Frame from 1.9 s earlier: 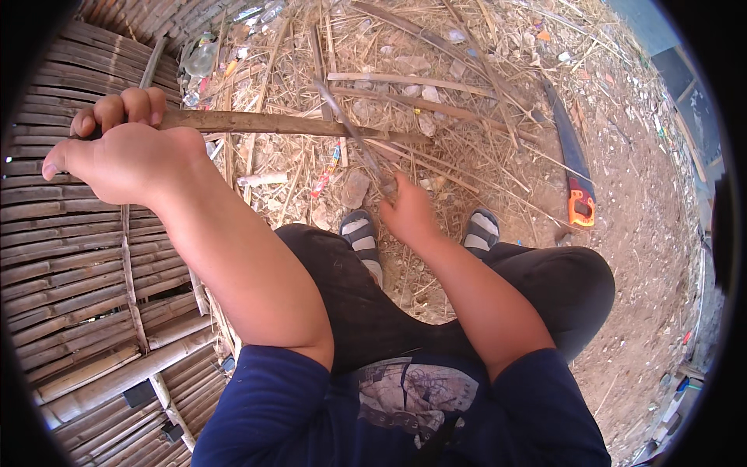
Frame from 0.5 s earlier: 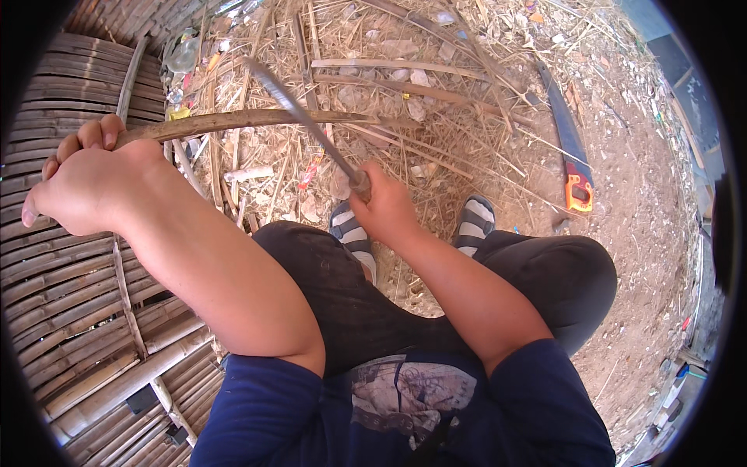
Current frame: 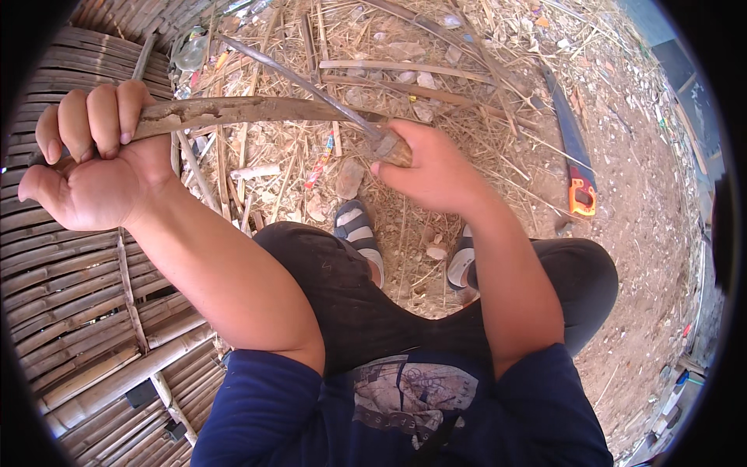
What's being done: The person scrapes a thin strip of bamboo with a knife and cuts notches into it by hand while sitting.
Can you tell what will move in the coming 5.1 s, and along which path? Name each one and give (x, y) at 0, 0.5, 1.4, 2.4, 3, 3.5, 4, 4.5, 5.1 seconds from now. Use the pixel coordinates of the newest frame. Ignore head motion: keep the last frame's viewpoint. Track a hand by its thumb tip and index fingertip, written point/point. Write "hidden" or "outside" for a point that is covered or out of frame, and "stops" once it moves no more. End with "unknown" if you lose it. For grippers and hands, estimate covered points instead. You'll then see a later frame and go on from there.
long brown bamboo strip: (239, 110) (235, 106) (247, 104) (251, 101) (254, 99) stops
long knife with wooden handle: (327, 99) (335, 97) (415, 128) (384, 102) (374, 102) (374, 101) (360, 96) (359, 96) (326, 97)
left hand: (21, 184)/(62, 156) (16, 197)/(64, 162) (22, 192)/(69, 137) (22, 193)/(69, 136) (15, 199)/(64, 133) stops
right hand: (380, 168)/(385, 137) (394, 174)/(399, 142) (416, 178)/(424, 165) (399, 165)/(413, 151) (389, 166)/(403, 148) (388, 166)/(402, 149) (382, 165)/(394, 148) (382, 166)/(393, 146) (370, 170)/(381, 143)

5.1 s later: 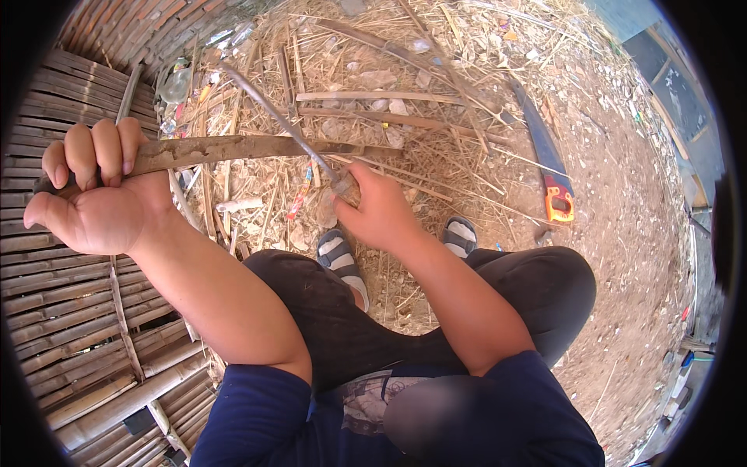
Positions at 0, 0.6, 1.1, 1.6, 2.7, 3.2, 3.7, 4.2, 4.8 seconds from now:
long knife with wooden handle: (295, 135) (296, 147) (307, 149) (276, 152) (346, 155) (379, 164) (338, 152) (353, 155) (323, 147)
left hand: (23, 233)/(67, 178) (23, 210)/(73, 157) (29, 207)/(72, 160) (28, 210)/(71, 161) (31, 209)/(77, 157) (28, 208)/(76, 157) (34, 222)/(73, 166) (50, 232)/(74, 180) (35, 201)/(73, 165)
right hand: (339, 202)/(348, 175) (345, 209)/(355, 191) (345, 214)/(356, 197) (343, 208)/(350, 187) (367, 209)/(376, 192) (384, 210)/(393, 197) (359, 213)/(368, 192) (357, 212)/(370, 205) (341, 211)/(355, 201)

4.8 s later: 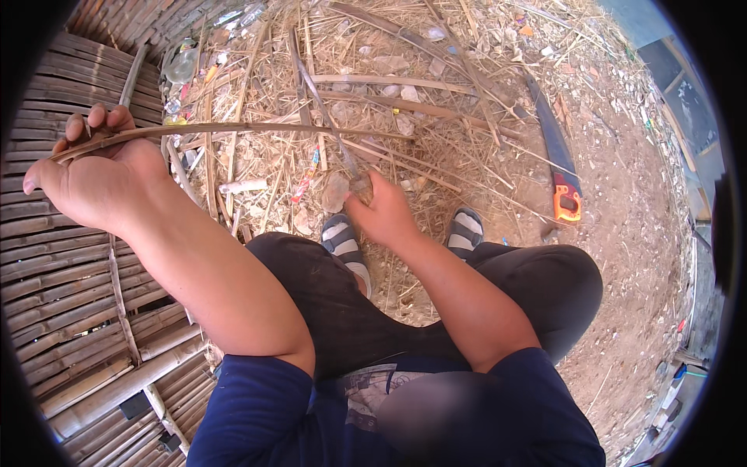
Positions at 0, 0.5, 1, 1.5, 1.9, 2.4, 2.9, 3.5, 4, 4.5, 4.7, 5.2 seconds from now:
long brown bamboo strip: (233, 127) (233, 127) (232, 123) (231, 138) (231, 137) (226, 135) (227, 139) (232, 135) (232, 136) stops
long knife with wooden handle: (333, 128) (330, 129) (373, 134) (361, 136) (364, 135) (360, 136) (357, 137) (345, 126) (317, 123) (321, 124) (323, 125) (299, 124)
right hand: (349, 196)/(363, 186) (356, 191)/(366, 165) (379, 193)/(390, 182) (366, 196)/(379, 186) (368, 195)/(381, 187) (367, 196)/(379, 188) (364, 198)/(378, 187) (358, 193)/(372, 183) (343, 187)/(357, 167) (354, 180)/(367, 165) (355, 181)/(367, 167) (346, 183)/(355, 167)

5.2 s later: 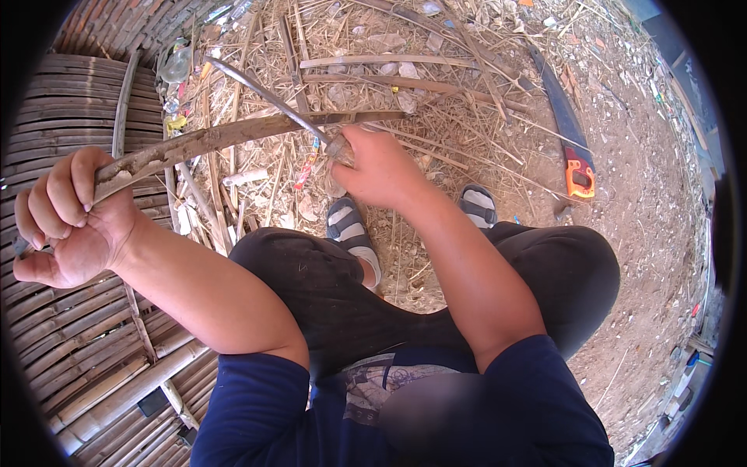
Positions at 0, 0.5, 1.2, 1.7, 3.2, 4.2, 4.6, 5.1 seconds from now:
long knife with wooden handle: (286, 111) (300, 106) (279, 107) (277, 109) (344, 122) (298, 127) (335, 118) (358, 123)
left hand: (23, 271)/(44, 244) (22, 270)/(43, 244) (18, 272)/(40, 236) (17, 272)/(39, 234) (27, 243)/(45, 195) (19, 235)/(46, 206) (18, 233)/(44, 210) (22, 239)/(44, 195)
right hand: (340, 168)/(349, 150) (341, 166)/(354, 150) (327, 173)/(342, 156) (327, 175)/(340, 158) (359, 185)/(368, 172) (343, 186)/(350, 170) (357, 181)/(365, 168) (370, 185)/(380, 173)

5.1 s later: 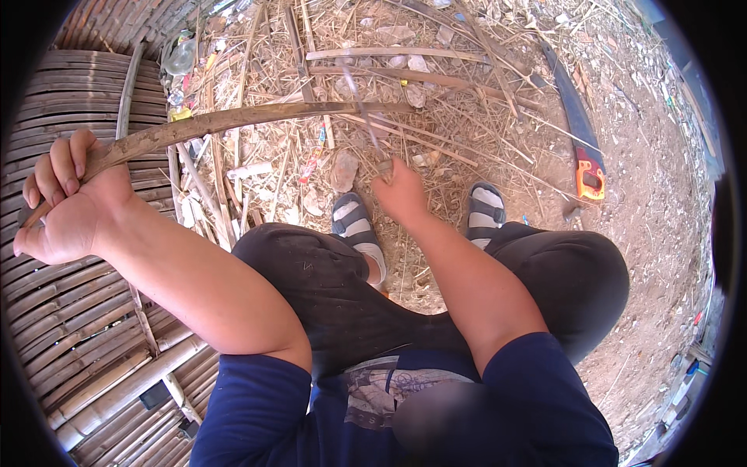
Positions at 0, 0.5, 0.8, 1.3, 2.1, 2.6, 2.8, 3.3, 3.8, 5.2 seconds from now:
long brown bamboo strip: (216, 120) (214, 121) (212, 124) (213, 123) (208, 127) stops
long knife with wooden handle: (365, 117) (367, 119) (402, 138) (408, 139) (350, 105) (345, 100) (272, 104) (252, 111) (290, 113) (319, 103)
left hand: (20, 242)/(39, 198) (20, 243)/(41, 198) (23, 250)/(41, 191) (21, 245)/(38, 196) (17, 252)/(42, 233) stops
right hand: (377, 181)/(388, 168) (377, 179)/(386, 166) (394, 189)/(403, 178) (399, 188)/(410, 181) (361, 156)/(367, 147) (373, 156)/(377, 137) (333, 165)/(339, 144) (320, 175)/(328, 151) (345, 172)/(352, 152) (329, 172)/(350, 158)

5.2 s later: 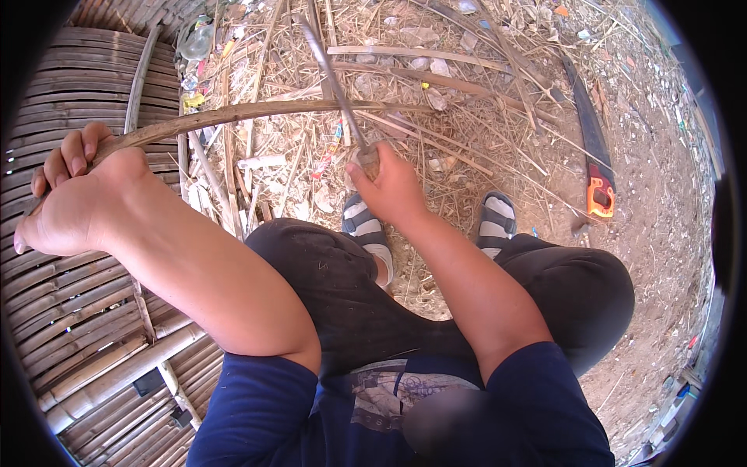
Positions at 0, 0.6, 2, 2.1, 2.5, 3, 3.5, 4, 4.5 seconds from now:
long knife with wooden handle: (342, 99) (272, 108) (351, 88) (316, 91) (349, 84) (337, 97) (335, 101) (340, 96) (359, 103)
left hand: (24, 247)/(42, 179) (20, 168)/(39, 170) (17, 233)/(43, 209) (16, 233)/(40, 212) (18, 240)/(39, 226) (20, 235)/(45, 214) (18, 226)/(45, 200) (14, 225)/(42, 200) (16, 217)/(42, 193)
right hand: (348, 170)/(370, 158) (325, 173)/(340, 158) (371, 158)/(381, 139) (353, 163)/(362, 142) (367, 156)/(376, 138) (357, 167)/(369, 153) (359, 169)/(368, 153) (363, 165)/(370, 152) (369, 165)/(378, 152)

